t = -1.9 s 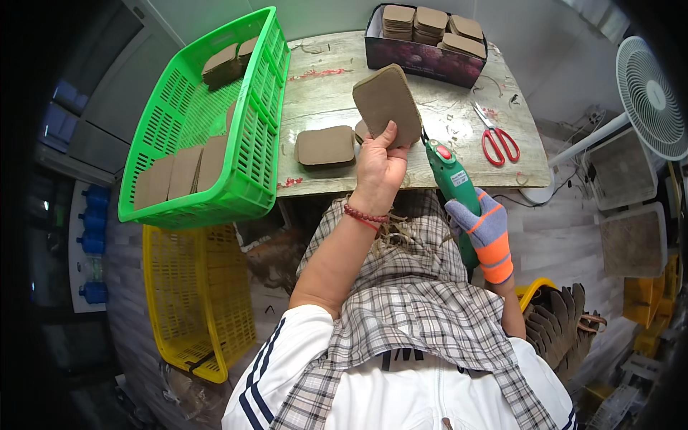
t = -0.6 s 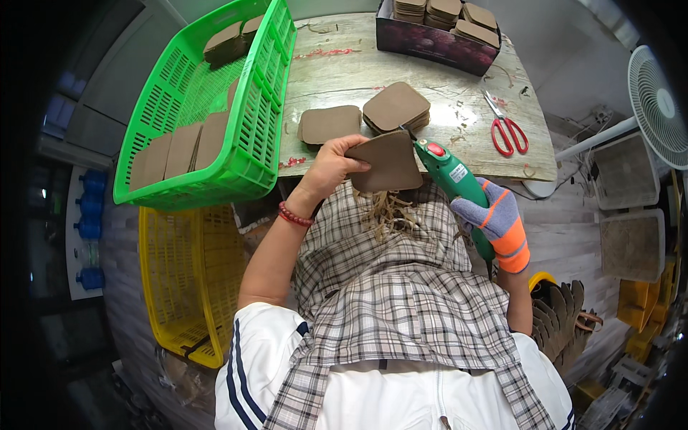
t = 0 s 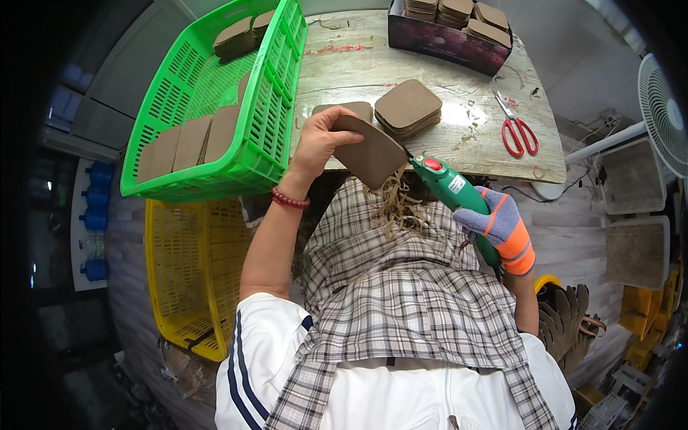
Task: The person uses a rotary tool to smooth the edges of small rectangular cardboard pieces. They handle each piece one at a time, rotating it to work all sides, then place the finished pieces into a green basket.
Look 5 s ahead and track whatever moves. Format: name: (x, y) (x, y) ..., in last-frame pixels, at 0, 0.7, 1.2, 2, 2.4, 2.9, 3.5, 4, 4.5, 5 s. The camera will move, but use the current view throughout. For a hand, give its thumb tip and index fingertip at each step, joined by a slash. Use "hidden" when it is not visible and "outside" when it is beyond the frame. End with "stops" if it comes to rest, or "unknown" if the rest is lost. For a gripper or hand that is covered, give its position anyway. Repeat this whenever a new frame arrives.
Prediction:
green electric rotary cutter: (454, 190) (441, 187) (471, 180) (480, 170) (480, 169) (493, 164) (472, 177) (462, 182) (446, 190) (455, 183)
brown rounded cardboard piece: (370, 152) (386, 195) (344, 115) (344, 115) (344, 115) (344, 115) (344, 115) (344, 115) (344, 115) hidden
brown rounded cardboard piece: (407, 103) (407, 103) (407, 103) (408, 83) (421, 93) (428, 126) (408, 156) (376, 146) (381, 169) (346, 125)
left hand: (361, 138)/(360, 123) (391, 185)/(399, 136) (381, 108)/(368, 84) (411, 100)/(400, 85) (426, 111)/(417, 95) (423, 143)/(420, 120) (389, 166)/(401, 142) (364, 135)/(360, 119) (381, 157)/(386, 139) (333, 118)/(328, 94)
right hand: (456, 214)/(457, 203) (442, 213)/(443, 197) (468, 202)/(471, 194) (475, 192)/(478, 187) (476, 191)/(478, 184) (487, 188)/(488, 183) (469, 205)/(474, 189) (463, 208)/(465, 200) (448, 216)/(451, 203) (456, 210)/(457, 195)

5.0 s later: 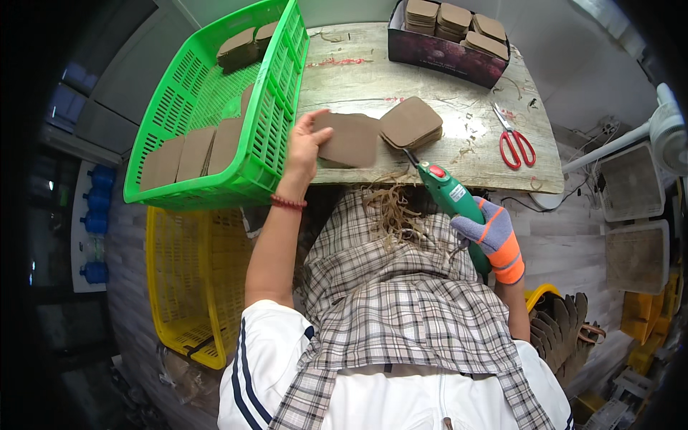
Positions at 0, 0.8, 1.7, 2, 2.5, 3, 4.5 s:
green electric rotary cutter: (453, 197) (472, 193) (483, 183) (489, 180) (470, 193) (460, 195) (469, 193)
brown rounded cardboard piece: (410, 120) (430, 115) (439, 131) (433, 145) (405, 160) (382, 168) (338, 124)
left hand: (334, 132)/(329, 108) (410, 124)/(393, 114) (434, 145)/(427, 126) (421, 157)/(418, 137) (388, 167)/(396, 146) (368, 164)/(370, 144) (400, 132)/(385, 113)
right hand: (453, 222)/(454, 208) (471, 213)/(475, 206) (477, 203)/(480, 199) (483, 205)/(485, 200) (467, 219)/(472, 203) (460, 222)/(462, 213) (466, 214)/(472, 204)

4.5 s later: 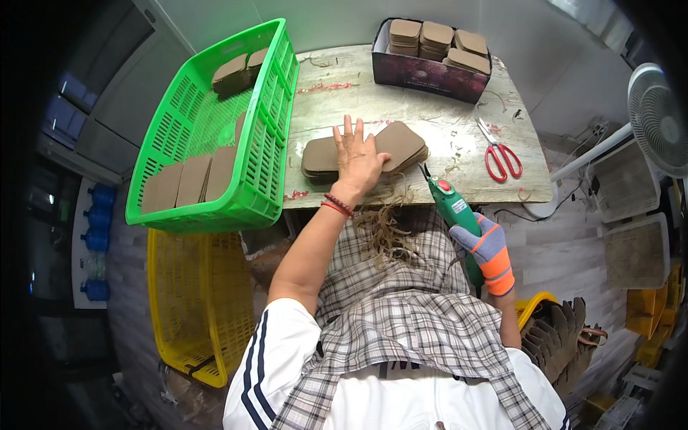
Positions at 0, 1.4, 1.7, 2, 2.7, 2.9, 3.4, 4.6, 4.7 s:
green electric rotary cutter: (455, 210) (461, 187) (460, 184) (443, 201) (429, 199) (428, 200) (421, 207) (450, 202) (453, 201)
brown rounded cardboard piece: (398, 144) (397, 133) (390, 149) (357, 152) (352, 181) (339, 174) (346, 182) (326, 152) (326, 152)
left hand: (387, 154)/(372, 137) (406, 151)/(400, 133) (394, 167)/(387, 145) (352, 167)/(350, 146) (336, 182)/(340, 165) (326, 170)/(324, 153) (340, 173)/(340, 155) (386, 157)/(373, 136) (389, 158)/(376, 138)
right hand: (452, 231)/(458, 220) (450, 212)/(459, 208) (448, 214)/(458, 208) (440, 233)/(449, 218) (430, 228)/(434, 218) (431, 227)/(434, 218) (426, 234)/(429, 228) (447, 221)/(452, 215) (448, 222)/(454, 215)

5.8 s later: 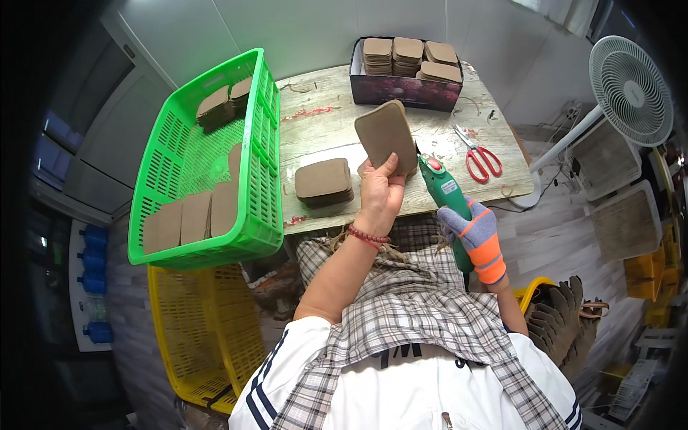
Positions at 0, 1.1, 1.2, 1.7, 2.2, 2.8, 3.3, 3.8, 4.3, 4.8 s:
green electric rotary cutter: (446, 191) (442, 193) (440, 194) (429, 209) (414, 211) (446, 203) (453, 203) (444, 195) (456, 182) (447, 199)
brown rounded cardboard piece: (386, 139) (383, 187) (377, 188) (351, 187) (369, 224) (317, 175) stops
brown rounded cardboard piece: hidden (384, 160) (384, 160) (384, 160) (384, 160) (384, 160) (393, 152) (376, 128) (401, 161) (375, 166)
left hand: (393, 155)/(383, 142) (369, 195)/(375, 175) (365, 193)/(368, 174) (345, 172)/(342, 162) (373, 213)/(380, 192) (362, 170)/(347, 145) (381, 160)/(370, 158) (381, 144)/(370, 134) (400, 175)/(394, 158) (362, 177)/(367, 158)
right hand: (440, 212)/(445, 208) (442, 219)/(444, 209) (441, 220)/(444, 212) (433, 231)/(436, 224) (418, 233)/(422, 224) (445, 224)/(449, 216) (453, 220)/(457, 216) (439, 218)/(444, 213) (450, 206)/(456, 205) (447, 223)/(452, 211)

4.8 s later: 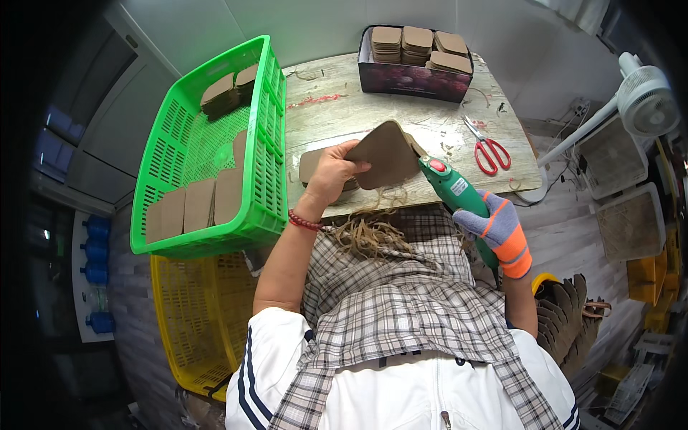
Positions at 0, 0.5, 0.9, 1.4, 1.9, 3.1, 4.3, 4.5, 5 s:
green electric rotary cutter: (456, 190) (448, 188) (435, 197) (429, 197) (454, 188) (456, 186) (457, 193) (452, 188) (444, 197)
brown rounded cardboard piece: (384, 155) (372, 176) (359, 173) (381, 204) (325, 162) stops
brown rounded cardboard piece: hidden (397, 150) (397, 150) (397, 150) (397, 150) (387, 115) (386, 167) (394, 180) (363, 171)
left hand: (369, 166)/(374, 147) (362, 176)/(362, 157) (355, 160)/(350, 147) (384, 196)/(393, 160) (318, 160)/(305, 138) (392, 134)/(384, 121) (371, 178)/(379, 158) (377, 190)/(386, 170) (354, 159)/(347, 144)
right hand: (456, 215)/(460, 203) (448, 213)/(452, 206) (440, 220)/(444, 215) (432, 220)/(436, 212) (453, 211)/(457, 204) (451, 209)/(455, 205) (457, 217)/(461, 205) (454, 214)/(458, 203) (447, 220)/(450, 214)

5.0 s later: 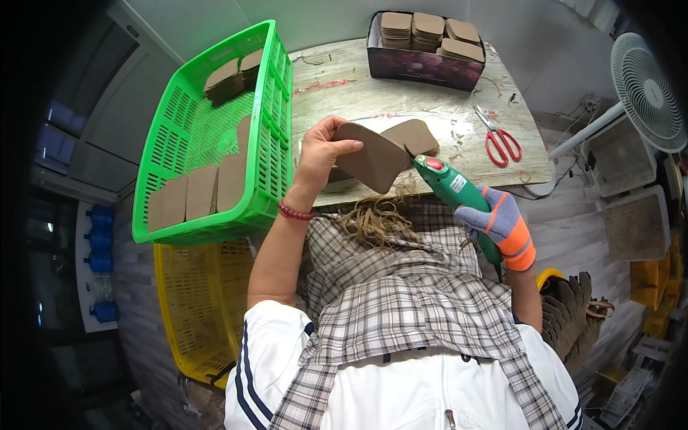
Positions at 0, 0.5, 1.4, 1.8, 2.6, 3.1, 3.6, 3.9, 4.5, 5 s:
green electric rotary cutter: (455, 187) (441, 192) (469, 186) (474, 186) (469, 177) (482, 168) (473, 182) (465, 178) (455, 184) (446, 190)
brown rounded cardboard piece: (372, 157) (384, 185) (344, 142) stops
brown rounded cardboard piece: (411, 137) (411, 137) (411, 137) (425, 141) (409, 105) (428, 144) (407, 142) (411, 165) (376, 149) (383, 161)
left hand: (362, 145)/(355, 129) (384, 174)/(385, 157) (376, 138)/(377, 112) (397, 149)/(396, 132) (410, 125)/(399, 109) (425, 159)/(420, 138) (383, 157)/(395, 129) (388, 178)/(403, 153) (365, 142)/(358, 131) (376, 156)/(377, 144)
right hand: (457, 212)/(460, 205) (445, 217)/(449, 207) (467, 206)/(471, 198) (471, 204)/(475, 199) (466, 199)/(471, 194) (478, 191)/(480, 188) (472, 207)/(476, 197) (464, 204)/(470, 193) (457, 207)/(460, 204) (452, 216)/(452, 207)

